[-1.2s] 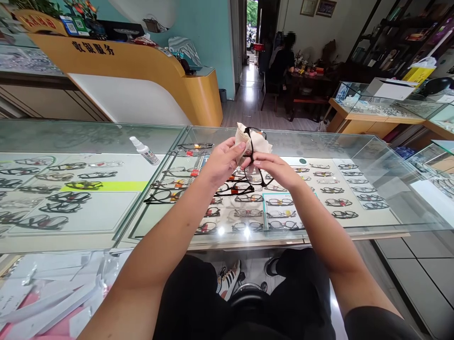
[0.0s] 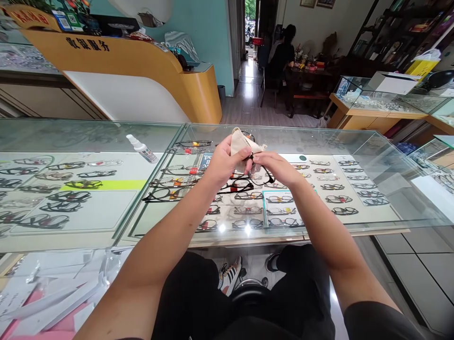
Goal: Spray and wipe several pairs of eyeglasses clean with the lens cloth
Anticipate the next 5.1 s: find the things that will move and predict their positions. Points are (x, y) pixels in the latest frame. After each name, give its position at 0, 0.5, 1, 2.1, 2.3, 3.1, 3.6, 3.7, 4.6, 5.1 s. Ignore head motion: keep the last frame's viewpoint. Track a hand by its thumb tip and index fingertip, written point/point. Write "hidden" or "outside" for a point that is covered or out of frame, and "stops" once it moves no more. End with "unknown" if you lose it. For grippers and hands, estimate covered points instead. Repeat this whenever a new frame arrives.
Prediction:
black-framed eyeglasses with orange tag: (255, 158) (256, 155) (251, 158) (257, 151) (257, 152) (254, 154) (251, 153) (252, 151) (242, 165) (247, 145)
cream lens cloth: (243, 145) (244, 147) (243, 150) (240, 148) (240, 148) (243, 146) (242, 146) (236, 143) (215, 175) (238, 167)
left hand: (256, 147)/(248, 145) (247, 146)/(245, 146) (247, 139)/(246, 148) (249, 145)/(246, 142) (251, 147)/(247, 142) (250, 144)/(245, 144) (238, 130)/(242, 143) (237, 128)/(242, 141) (229, 156)/(224, 163) (247, 156)/(242, 162)
right hand: (252, 160)/(248, 174) (257, 153)/(252, 167) (250, 159)/(247, 173) (258, 149)/(251, 163) (257, 150)/(251, 164) (252, 153)/(248, 168) (248, 154)/(243, 167) (251, 150)/(245, 164) (257, 164)/(243, 165) (263, 150)/(258, 144)

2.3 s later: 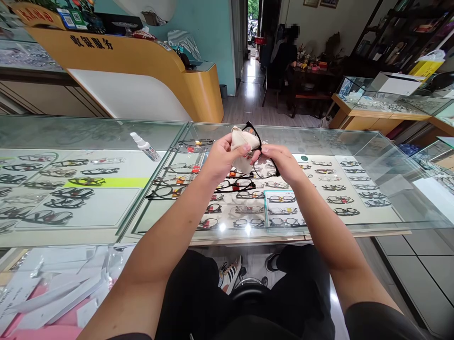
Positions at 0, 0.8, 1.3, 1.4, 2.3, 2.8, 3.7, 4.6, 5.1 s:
black-framed eyeglasses with orange tag: (260, 151) (257, 153) (253, 153) (255, 150) (244, 164) (249, 144) (256, 146) (256, 147) (260, 144)
cream lens cloth: (243, 147) (246, 145) (245, 145) (239, 142) (217, 174) (240, 166) (257, 166) (251, 167) (255, 164)
left hand: (254, 146)/(250, 141) (253, 143)/(248, 143) (241, 129)/(245, 142) (240, 127)/(245, 140) (231, 155)/(226, 161) (250, 155)/(244, 161) (257, 152)/(259, 149) (261, 154)/(259, 150) (265, 167)/(263, 153)
right hand: (260, 149)/(254, 164) (255, 152)/(251, 167) (252, 153)/(246, 166) (254, 149)/(248, 163) (259, 164)/(245, 164) (265, 149)/(261, 144) (259, 146)/(254, 148) (258, 146)/(254, 149) (262, 143)/(259, 145)

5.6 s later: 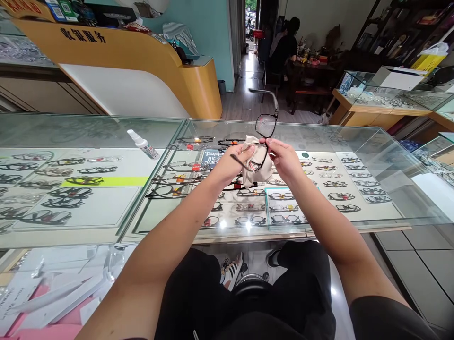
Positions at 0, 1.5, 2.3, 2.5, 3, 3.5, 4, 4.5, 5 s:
black-framed eyeglasses with orange tag: (263, 141) (278, 138) (267, 143) (266, 143) (268, 137) (264, 137) (267, 135) (262, 136) (258, 138)
cream lens cloth: (256, 161) (245, 157) (249, 163) (250, 162) (256, 162) (251, 161) (253, 158) (247, 158) (241, 157)
left hand: (261, 148)/(260, 151) (244, 138)/(249, 144) (252, 144)/(256, 153) (255, 146)/(258, 157) (263, 152)/(264, 159) (263, 145)/(262, 156) (267, 157)/(264, 150) (256, 138)/(256, 146) (257, 139)/(253, 147)
right hand: (266, 140)/(262, 143) (281, 141)/(272, 141) (271, 146)/(261, 148) (268, 145)/(259, 146) (270, 140)/(262, 138) (265, 146)/(252, 139) (270, 144)/(258, 128) (261, 153)/(254, 128) (259, 154)/(250, 130)

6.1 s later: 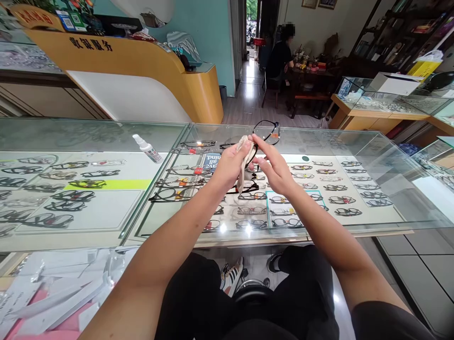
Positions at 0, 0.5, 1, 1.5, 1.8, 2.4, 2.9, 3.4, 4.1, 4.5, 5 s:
black-framed eyeglasses with orange tag: (259, 143) (259, 143) (266, 146) (271, 143) (258, 155) (256, 158) (258, 158) (255, 163) (256, 160) stops
cream lens cloth: (244, 161) (244, 160) (247, 163) (239, 148) (241, 151) (245, 152) (248, 156) (247, 163) (249, 160) (247, 159) (245, 163)
left hand: (256, 141)/(253, 151) (257, 141)/(254, 149) (254, 141)/(260, 156) (234, 128)/(244, 136) (237, 128)/(248, 135) (249, 136)/(251, 141) (257, 154)/(248, 149) (261, 159)/(251, 159) (262, 154)/(249, 161) (258, 151)/(252, 153) (248, 135)/(242, 156)
right hand: (258, 160)/(251, 134) (260, 157)/(251, 135) (270, 146)/(261, 143) (274, 142)/(273, 147) (260, 153)/(261, 159) (254, 158)/(256, 162) (258, 157)/(259, 161) (254, 162)/(258, 170) (256, 161)/(258, 168) (259, 154)/(262, 163) (258, 156)/(259, 164)

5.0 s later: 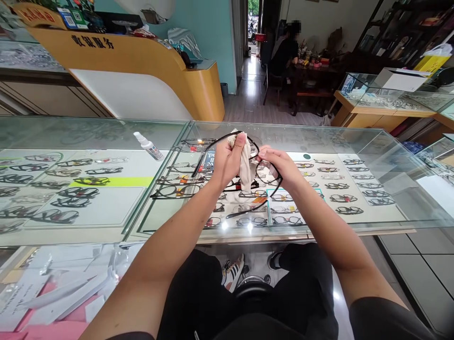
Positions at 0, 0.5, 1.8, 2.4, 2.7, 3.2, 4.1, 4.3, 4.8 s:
black-framed eyeglasses with orange tag: (257, 158) (284, 134) (297, 133) (285, 136) (283, 139) (279, 142) (267, 118) (260, 128) (276, 128)
cream lens cloth: (244, 161) hidden (279, 202) stops
right hand: (258, 153)/(258, 162) (289, 130)/(287, 139) (301, 126)/(300, 134) (288, 130)/(285, 141) (285, 133)/(283, 143) (288, 131)/(283, 142) (289, 129)/(290, 128) (289, 131)/(289, 129) (293, 130)/(293, 132)

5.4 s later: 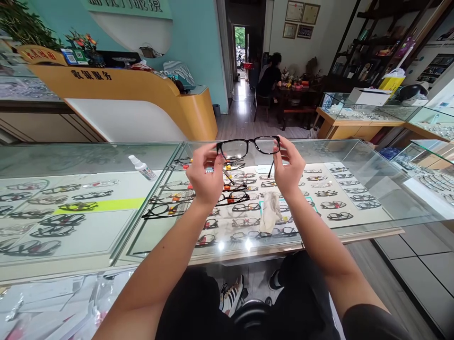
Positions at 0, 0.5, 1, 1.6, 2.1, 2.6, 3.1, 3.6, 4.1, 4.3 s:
black-framed eyeglasses with orange tag: (250, 147) (242, 83) (241, 84) (234, 75) (239, 81) (241, 82) (241, 83) (243, 84) (242, 83) (238, 81)
left hand: (222, 155)/(218, 147) (197, 80)/(194, 73) (228, 107)/(200, 60) (224, 102)/(185, 49) (231, 102)/(188, 52) (236, 103)/(195, 55) (236, 107)/(201, 61) (233, 104)/(196, 61) (232, 104)/(189, 63) (228, 102)/(187, 60)
right hand: (276, 149)/(275, 138) (291, 91)/(284, 73) (289, 95)/(284, 77) (260, 103)/(280, 53) (263, 105)/(281, 59) (267, 104)/(280, 55) (269, 103)/(284, 50) (269, 105)/(285, 57) (262, 107)/(276, 65) (260, 107)/(275, 66)

